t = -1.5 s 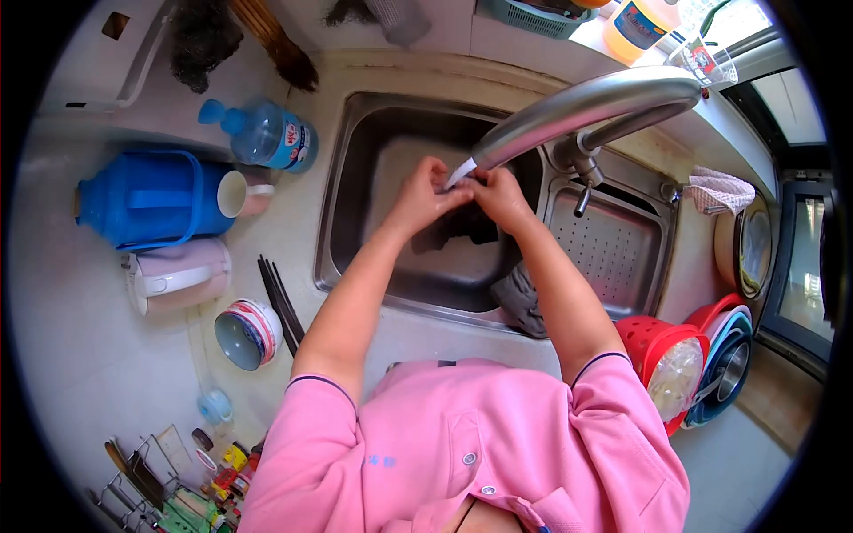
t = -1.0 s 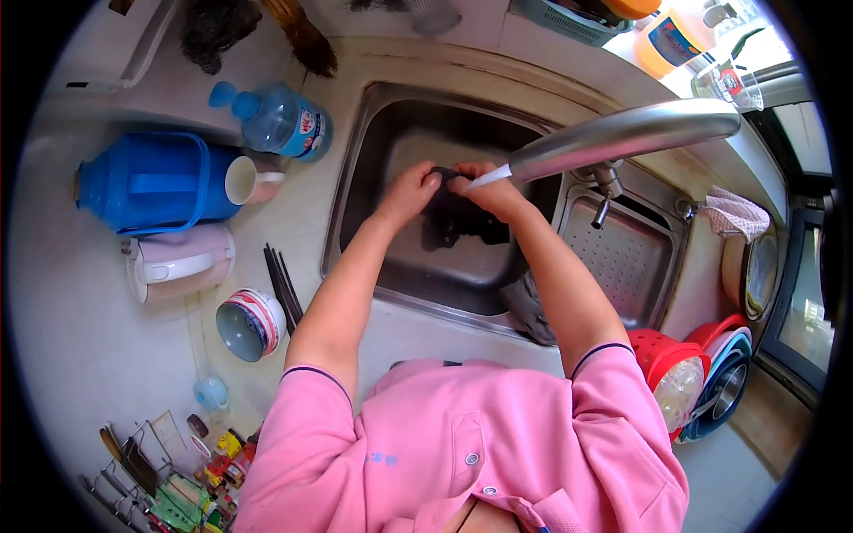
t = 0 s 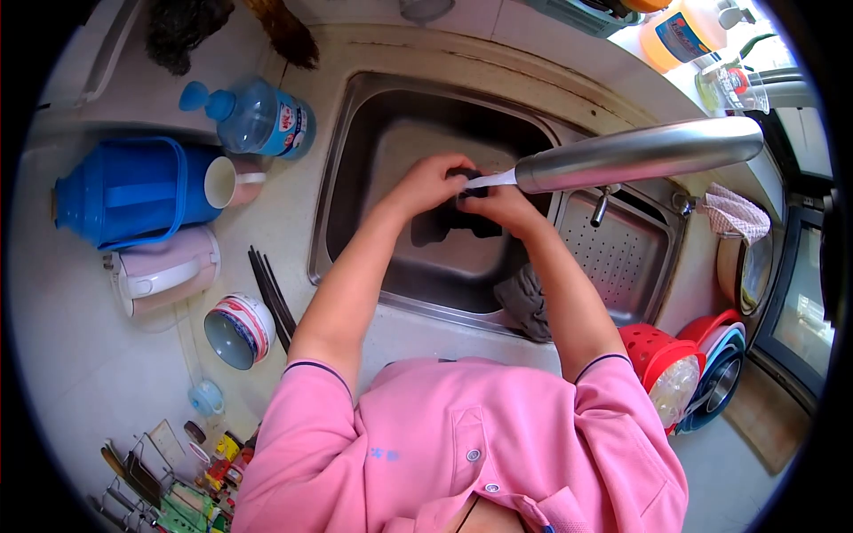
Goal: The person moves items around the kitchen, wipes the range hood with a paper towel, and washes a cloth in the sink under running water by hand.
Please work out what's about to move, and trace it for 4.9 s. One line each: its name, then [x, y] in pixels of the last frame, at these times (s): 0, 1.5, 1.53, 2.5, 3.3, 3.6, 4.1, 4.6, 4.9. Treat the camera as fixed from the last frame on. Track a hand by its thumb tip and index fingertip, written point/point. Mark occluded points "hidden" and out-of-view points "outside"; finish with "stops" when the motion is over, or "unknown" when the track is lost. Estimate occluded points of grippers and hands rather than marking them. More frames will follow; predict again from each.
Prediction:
dark navy cloth: [457, 217] [470, 195] [473, 190] [465, 202] [465, 181] [469, 168] [487, 163] [483, 195] [456, 188]
left hand: [463, 184]/[471, 169] [461, 210]/[461, 197] [456, 211]/[456, 199] [468, 172]/[467, 167] [446, 190]/[443, 175] [469, 183]/[467, 159] [434, 204]/[437, 184] [452, 198]/[462, 178] [437, 184]/[438, 165]
right hand: [460, 199]/[459, 185] [487, 166]/[485, 165] [495, 163]/[494, 161] [457, 193]/[464, 172] [466, 176]/[468, 164] [458, 154]/[455, 158] [532, 130]/[526, 128] [513, 200]/[516, 180] [457, 200]/[457, 197]

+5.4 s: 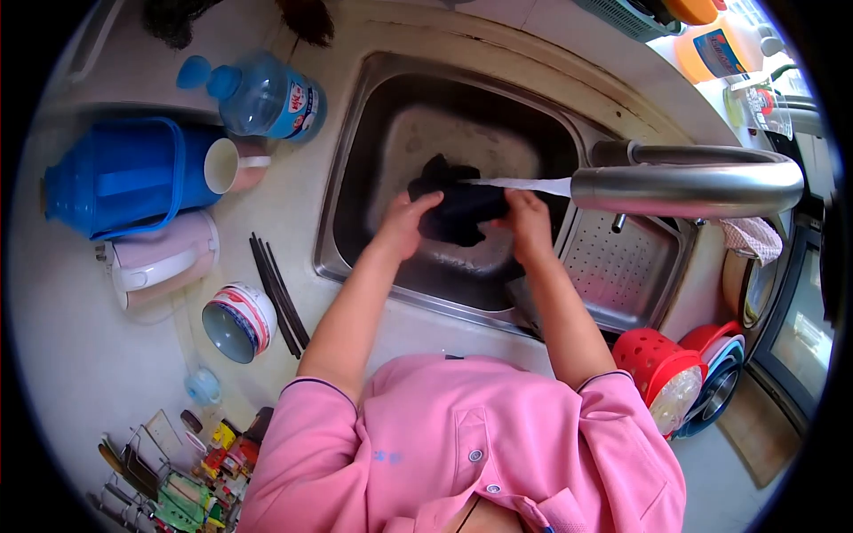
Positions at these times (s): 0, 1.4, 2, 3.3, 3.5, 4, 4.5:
dark navy cloth: [458, 205] [455, 198] [464, 167] [449, 209] [457, 207] [448, 193] [468, 204]
metal faucet lever: [618, 223] [618, 223] [618, 223] [618, 223] [618, 223] [618, 223] [618, 179]
left hand: [438, 194]/[441, 187] [404, 184]/[395, 188] [416, 176]/[417, 167] [381, 220]/[381, 221] [414, 179]/[414, 158] [435, 199]/[440, 176] [429, 183]/[410, 164]
right hand: [510, 184]/[501, 191] [514, 206]/[508, 201] [510, 204]/[512, 191] [507, 255]/[506, 251] [505, 199]/[502, 174] [461, 211]/[461, 182] [606, 183]/[636, 165]

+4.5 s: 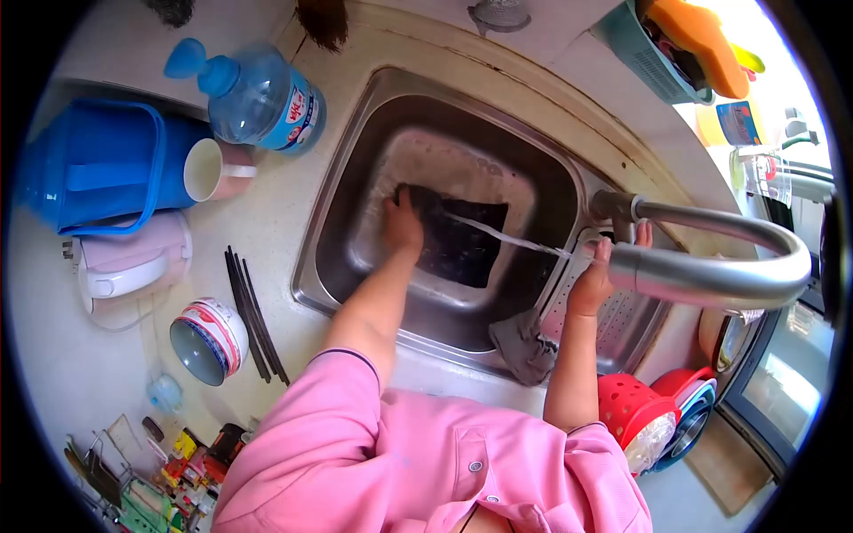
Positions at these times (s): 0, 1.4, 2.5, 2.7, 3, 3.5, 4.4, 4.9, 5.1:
dark navy cloth: [456, 237] [449, 256] [456, 247] [442, 245] [365, 243] [382, 257] [380, 257] [434, 273] [435, 295]
round metal sink strainer: [439, 205] [439, 205] [439, 205] [439, 205] [439, 205] [436, 210] [495, 212] [507, 202] [507, 202]
metal faucet lever: [621, 237] [614, 258] stops
left hand: [418, 210]/[401, 188] [398, 211]/[440, 209] [427, 184]/[470, 187] [417, 205]/[429, 192] [363, 224]/[352, 203] [382, 244]/[371, 222] [381, 243]/[368, 221] [444, 281]/[445, 258] [445, 297]/[441, 280]
right hand: [609, 240]/[640, 224] [476, 253]/[430, 241] [476, 246]/[431, 245] [461, 233]/[416, 244] [443, 230]/[452, 215] [437, 226]/[435, 213] [501, 215]/[501, 206] [433, 242]/[411, 262] [434, 245]/[429, 260]

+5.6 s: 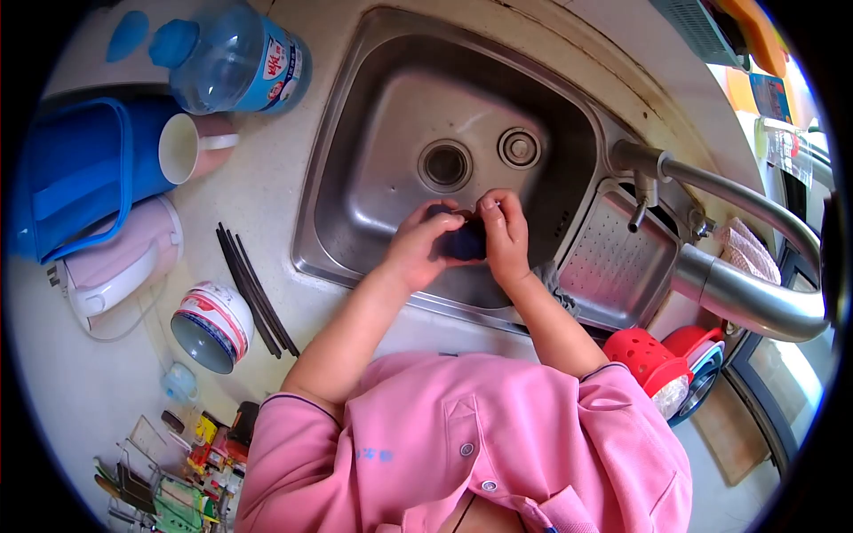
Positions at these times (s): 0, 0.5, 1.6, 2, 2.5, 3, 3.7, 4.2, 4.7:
dark navy cloth: [460, 236] [471, 239] [474, 185] [448, 192] [419, 202] [394, 210] [395, 240] [396, 241] [424, 241]
round metal sink strainer: [518, 148] [518, 148] [518, 148] [518, 148] [518, 148] [518, 148] [512, 146] [444, 162] [451, 165]
left hand: [459, 219]/[455, 204] [471, 278]/[477, 271] [521, 159]/[493, 171] [509, 179]/[495, 190] [496, 167]/[484, 179] [356, 151]/[357, 174] [354, 189]/[357, 211] [356, 189]/[361, 212] [385, 208]/[390, 204]
right hand: [484, 203]/[481, 206] [456, 213]/[456, 222] [455, 259]/[446, 239] [433, 251]/[434, 240] [433, 221]/[414, 219] [473, 152]/[467, 124] [465, 172]/[472, 130] [425, 196]/[427, 157] [446, 226]/[437, 207]

